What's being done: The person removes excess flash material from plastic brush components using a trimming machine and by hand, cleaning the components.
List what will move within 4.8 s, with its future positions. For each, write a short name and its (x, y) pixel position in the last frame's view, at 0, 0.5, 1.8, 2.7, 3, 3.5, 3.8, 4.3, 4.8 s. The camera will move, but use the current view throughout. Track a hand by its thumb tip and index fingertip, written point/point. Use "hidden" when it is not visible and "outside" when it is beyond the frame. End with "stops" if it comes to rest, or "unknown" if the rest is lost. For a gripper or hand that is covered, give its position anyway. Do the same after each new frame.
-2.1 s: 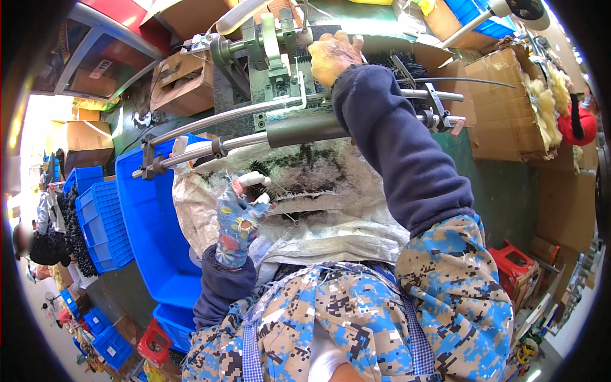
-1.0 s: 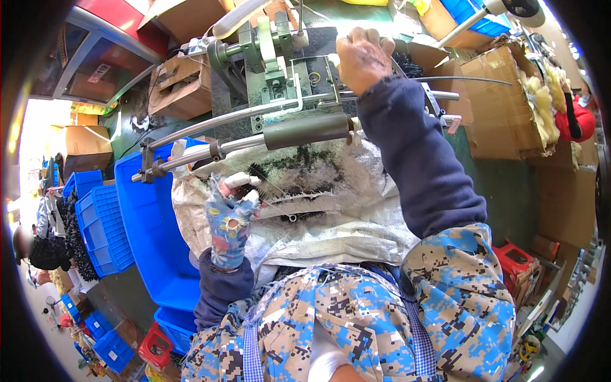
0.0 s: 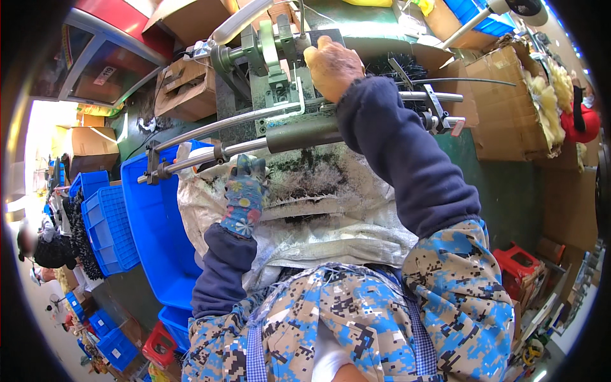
sliding trimmer carriage with dark cylindrical sleeve: (306, 135) (306, 135) (289, 138) (308, 133) (308, 133) (308, 133) (308, 133) (306, 133) (274, 140)
small black wire-stem brush: (311, 57) (307, 62) (303, 68) hidden hidden hidden hidden hidden hidden
small black wire-stem brush: hidden (267, 184) (277, 188) (251, 187) (270, 186) (307, 61) (303, 65) (311, 66) hidden
left hand: (262, 186)/(259, 159) (266, 189)/(261, 165) (281, 196)/(283, 180) (259, 197)/(251, 175) (285, 192)/(272, 167) (254, 198)/(242, 170) (263, 199)/(265, 179) (271, 199)/(274, 176) (272, 203)/(274, 180)
right hand: (320, 66)/(317, 61) (318, 67)/(313, 60) (312, 87)/(319, 70) (389, 40)/(388, 36) (286, 201)/(286, 171) (319, 67)/(316, 64) (312, 70)/(310, 64) (327, 86)/(334, 66) (299, 90)/(305, 72)

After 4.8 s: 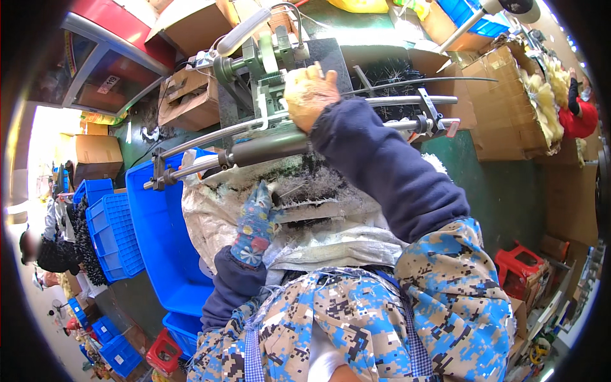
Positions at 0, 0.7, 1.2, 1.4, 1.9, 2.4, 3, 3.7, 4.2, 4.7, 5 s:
sliding trimmer carriage with dark cylindrical sleeve: (272, 147) (304, 139) (304, 139) (304, 139) (304, 139) (304, 139) (304, 139) (265, 150) (304, 140) stops
small black wire-stem brush: hidden hidden (305, 138) (317, 242) hidden hidden hidden hidden hidden hidden hidden
small black wire-stem brush: hidden (272, 195) hidden hidden hidden (299, 71) (303, 73) (308, 67) (311, 64) hidden hidden
small black wire-stem brush: hidden hidden hidden hidden hidden (281, 183) (290, 187) (298, 186) (274, 176) (276, 171) (304, 70)
left hand: (273, 210)/(274, 187) (274, 206)/(270, 180) (299, 231)/(297, 210) (316, 236)/(315, 213) (317, 240)/(318, 233) (280, 197)/(279, 199) (289, 206)/(287, 202) (296, 206)/(292, 199) (283, 198)/(283, 193) (291, 199)/(291, 184) (285, 203)/(286, 181)
right hand: (296, 99)/(301, 81) (354, 61)/(361, 56) (314, 131)/(326, 127) (317, 223)/(325, 211) (336, 216)/(331, 203) (306, 76)/(305, 73) (317, 82)/(325, 67) (293, 98)/(295, 84) (348, 65)/(345, 63) (274, 177)/(269, 167) (311, 74)/(308, 71)

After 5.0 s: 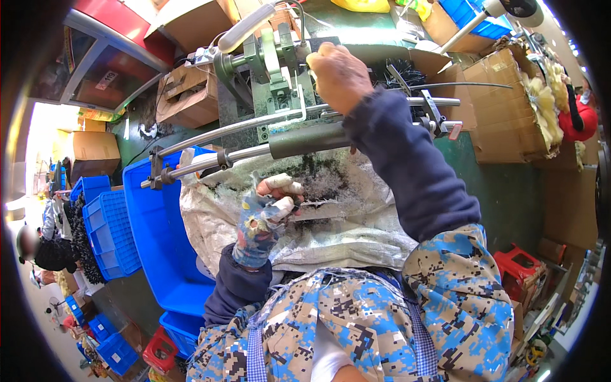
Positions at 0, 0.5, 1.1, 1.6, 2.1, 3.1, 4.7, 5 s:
sliding trimmer carriage with dark cylindrical sleeve: (309, 139) (309, 139) (309, 139) (309, 138) (272, 149) (300, 143) (300, 143) (307, 140)
small black wire-stem brush: (294, 202) (291, 201) (288, 200) (265, 196) (270, 203) (267, 189) (310, 74) (310, 72)
left hand: (289, 202)/(290, 180) (284, 197)/(291, 182) (284, 196)/(279, 165) (251, 192)/(256, 164) (257, 199)/(261, 170) (253, 187)/(241, 169) (281, 194)/(276, 173) (305, 211)/(304, 192)
right hand: (319, 73)/(316, 70) (314, 74)/(314, 71) (310, 73)/(310, 72) (330, 91)/(337, 70) (296, 97)/(301, 82) (304, 131)/(306, 127) (327, 74)/(332, 60) (324, 92)/(334, 71)

